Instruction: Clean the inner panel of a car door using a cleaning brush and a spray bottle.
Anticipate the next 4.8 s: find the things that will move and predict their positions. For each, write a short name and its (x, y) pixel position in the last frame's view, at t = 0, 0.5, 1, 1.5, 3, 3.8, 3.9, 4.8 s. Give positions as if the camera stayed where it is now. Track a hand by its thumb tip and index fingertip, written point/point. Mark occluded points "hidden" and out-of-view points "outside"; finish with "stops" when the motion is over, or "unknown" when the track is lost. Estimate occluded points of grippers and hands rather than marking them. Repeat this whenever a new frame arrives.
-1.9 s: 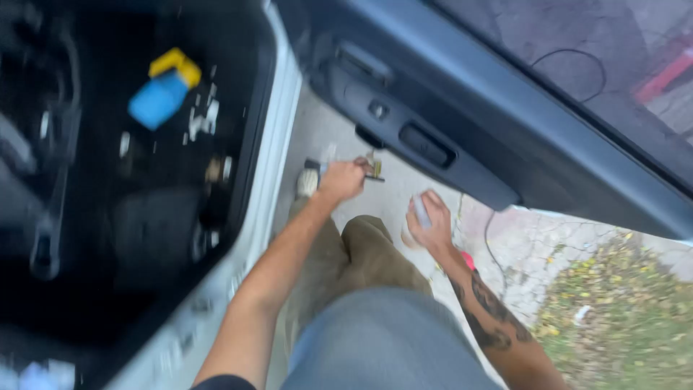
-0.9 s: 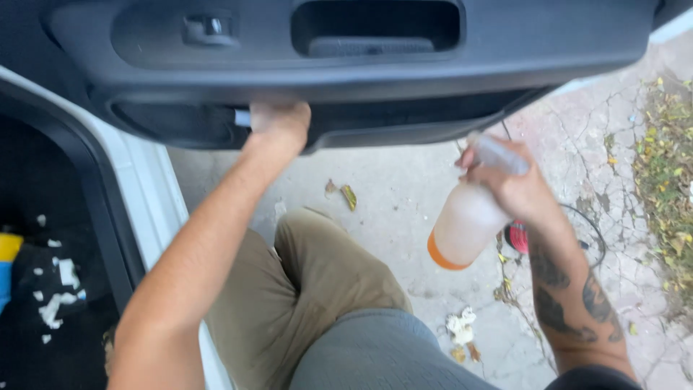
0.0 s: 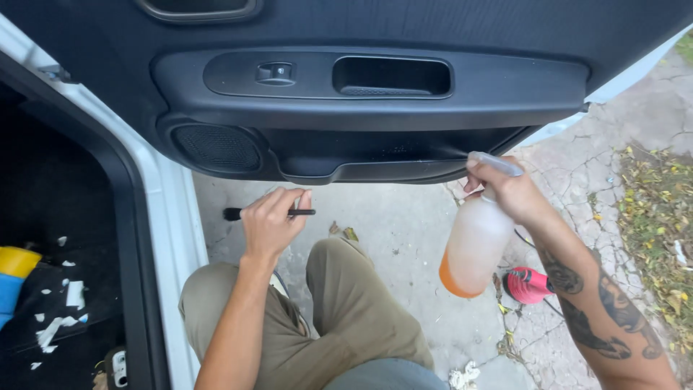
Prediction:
black detailing brush: (269, 213) (257, 221) (231, 215) (238, 216) (263, 214) (215, 207) (220, 209) (374, 163)
translucent spray bottle with orange liquid: (478, 233) (440, 228) (396, 212) (365, 216) (463, 245) (310, 231) (302, 234) (436, 246)
left hand: (306, 192)/(302, 195) (280, 206)/(284, 205) (242, 206)/(248, 194) (251, 204)/(256, 197) (279, 201)/(282, 199) (226, 209)/(233, 207) (230, 218)/(243, 221) (381, 177)/(386, 167)
right hand: (460, 164)/(465, 192) (396, 157)/(413, 183) (345, 143)/(356, 164) (338, 150)/(353, 180) (489, 206)/(473, 221) (293, 198)/(313, 216) (281, 193)/(291, 213) (451, 220)/(442, 231)

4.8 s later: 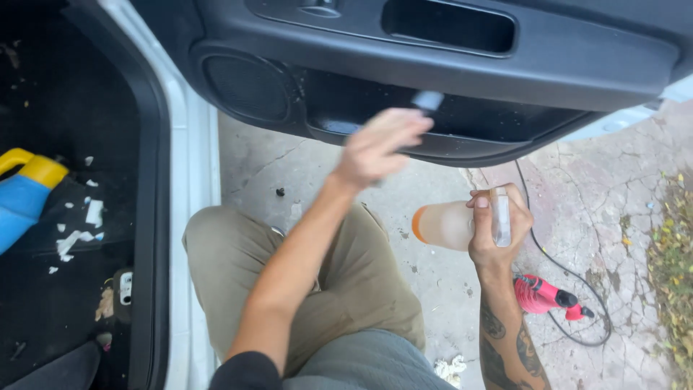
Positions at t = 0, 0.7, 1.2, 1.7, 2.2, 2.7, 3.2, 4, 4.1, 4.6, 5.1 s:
black detailing brush: (413, 122) (426, 121) (390, 125) (377, 117) (408, 119) (470, 125) (495, 140) (470, 117) (448, 108) hidden hidden
translucent spray bottle with orange liquid: (459, 223) (500, 250) (494, 240) (489, 233) (490, 238) (492, 242) (488, 240) (479, 231) (479, 230) (465, 221) (443, 210)
left hand: (416, 139)/(425, 128) (422, 151)/(435, 130) (399, 137)/(386, 150) (388, 128)/(374, 143) (417, 137)/(425, 127) (463, 143)/(481, 142) (485, 161)/(479, 162) (476, 131)/(475, 131) (448, 122)/(453, 123) (408, 134)/(425, 129) (402, 127)/(404, 129)
right hand: (481, 198)/(468, 209) (536, 226)/(519, 237) (523, 211)/(506, 222) (518, 206)/(502, 217) (519, 211)/(503, 222) (519, 214)/(507, 218) (508, 212)/(498, 219) (491, 204)/(483, 212) (495, 206)/(486, 212) (483, 192)/(474, 198) (457, 204)/(449, 193)

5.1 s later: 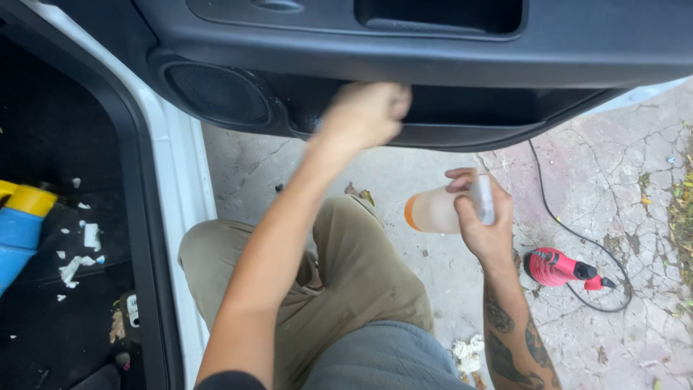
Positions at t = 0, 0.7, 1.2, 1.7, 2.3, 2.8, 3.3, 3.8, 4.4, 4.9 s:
black detailing brush: hidden (383, 97) (336, 97) (284, 96) (388, 126) (240, 119) (279, 127) (249, 116) (264, 116) (279, 98)
translucent spray bottle with orange liquid: (446, 209) (414, 203) (393, 208) (362, 284) (348, 304) (414, 187) (386, 190) (401, 184) (415, 184) (414, 178)
left hand: (394, 120)/(396, 122) (381, 112)/(390, 111) (338, 114)/(344, 111) (294, 100)/(302, 112) (401, 127)/(390, 142) (253, 103)/(258, 131) (274, 117)/(289, 128) (273, 91)/(274, 90) (281, 105)/(277, 104) (285, 94)/(282, 101)
right hand: (461, 201)/(450, 190) (408, 192)/(407, 181) (389, 201)/(395, 193) (354, 280)/(334, 292) (334, 381)/(315, 383) (397, 137)/(397, 148) (372, 136)/(372, 158) (382, 134)/(388, 156) (390, 131)/(391, 155) (397, 124)/(386, 128)

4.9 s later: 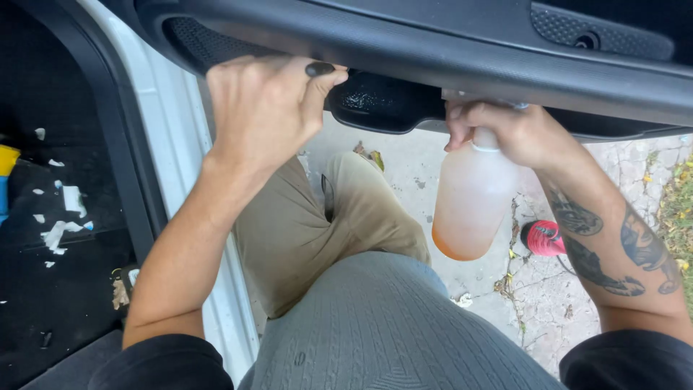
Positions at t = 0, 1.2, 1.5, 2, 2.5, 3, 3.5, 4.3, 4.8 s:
black detailing brush: (319, 69) hidden hidden hidden hidden hidden hidden (425, 73) (488, 83)
translucent spray bottle with orange liquid: (475, 186) (466, 178) (462, 179) (467, 174) (466, 172) (468, 174) (466, 172) (566, 209) (552, 206)
left hand: (328, 65)/(324, 74) (346, 114)/(356, 122) (377, 101)/(388, 108) (352, 101)/(360, 106) (364, 110)/(369, 113) (351, 108)/(353, 110) (370, 105)/(369, 105) (435, 95)/(445, 91) (481, 99)/(478, 93)
right hand: (465, 116)/(449, 118) (474, 119)/(453, 141) (470, 117)/(450, 138) (469, 118)/(449, 138) (467, 115)/(448, 134) (470, 112)/(451, 131) (474, 121)/(458, 122) (620, 147)/(584, 149) (606, 145)/(576, 148)

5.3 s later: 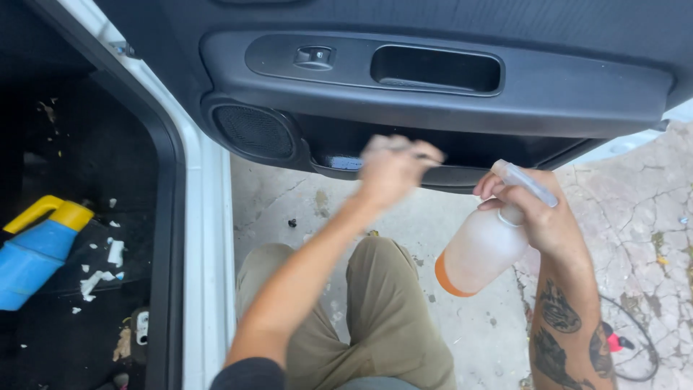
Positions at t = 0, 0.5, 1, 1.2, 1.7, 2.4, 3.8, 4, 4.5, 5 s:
black detailing brush: (420, 158) (447, 171) (391, 160) (376, 161) (430, 168) (405, 173) (282, 166) (306, 195) (330, 212) (250, 194)
translucent spray bottle with orange liquid: (486, 242) (485, 247) (498, 253) (498, 255) (461, 225) (462, 229) (432, 259) (427, 266) (425, 266) (375, 250)
left hand: (420, 160)/(420, 165) (434, 167)/(439, 172) (386, 166)/(394, 171) (379, 170)/(385, 173) (423, 172)/(423, 171) (399, 169)/(409, 176) (292, 164)/(294, 173) (315, 219)/(315, 214) (351, 291)/(344, 226) (253, 218)/(247, 213)
right hand: (509, 191)/(491, 194) (512, 206)/(490, 204) (532, 219)/(508, 214) (528, 216)/(505, 214) (468, 171)/(459, 181) (466, 173)/(458, 179) (441, 230)/(435, 236) (440, 248)/(434, 253) (440, 247)/(436, 256) (375, 234)/(377, 241)

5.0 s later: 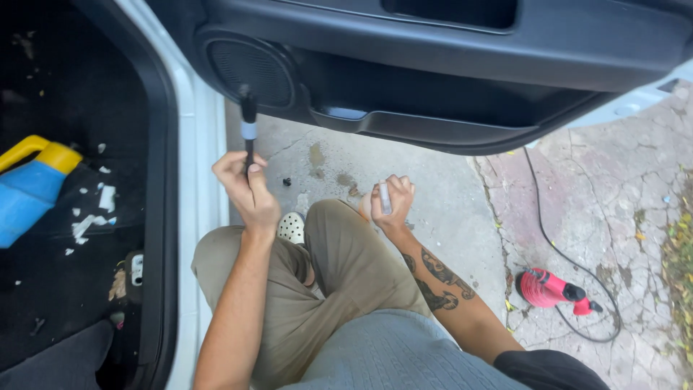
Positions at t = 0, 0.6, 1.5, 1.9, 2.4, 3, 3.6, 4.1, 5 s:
black detailing brush: (249, 134) (210, 136) (211, 120) (264, 129) (300, 131) (459, 165) (419, 154) (397, 166) (443, 176)
translucent spray bottle with orange liquid: (371, 205) (310, 183) (275, 179) (316, 185) (392, 196) (469, 241) (481, 231) (468, 215) (505, 219)
left hand: (252, 160)/(246, 154) (211, 153)/(215, 148) (210, 130)/(205, 124) (259, 135)/(256, 123) (312, 145)/(307, 134) (446, 174)/(450, 159) (414, 166)/(417, 147) (391, 178)/(389, 161) (439, 185)/(441, 172)
right hand: (372, 188)/(374, 196) (299, 173)/(304, 176) (266, 159)/(271, 165) (314, 167)/(315, 171) (401, 184)/(398, 188) (488, 229)/(481, 229) (500, 211)/(489, 211) (488, 190)/(478, 196) (520, 194)/(511, 200)

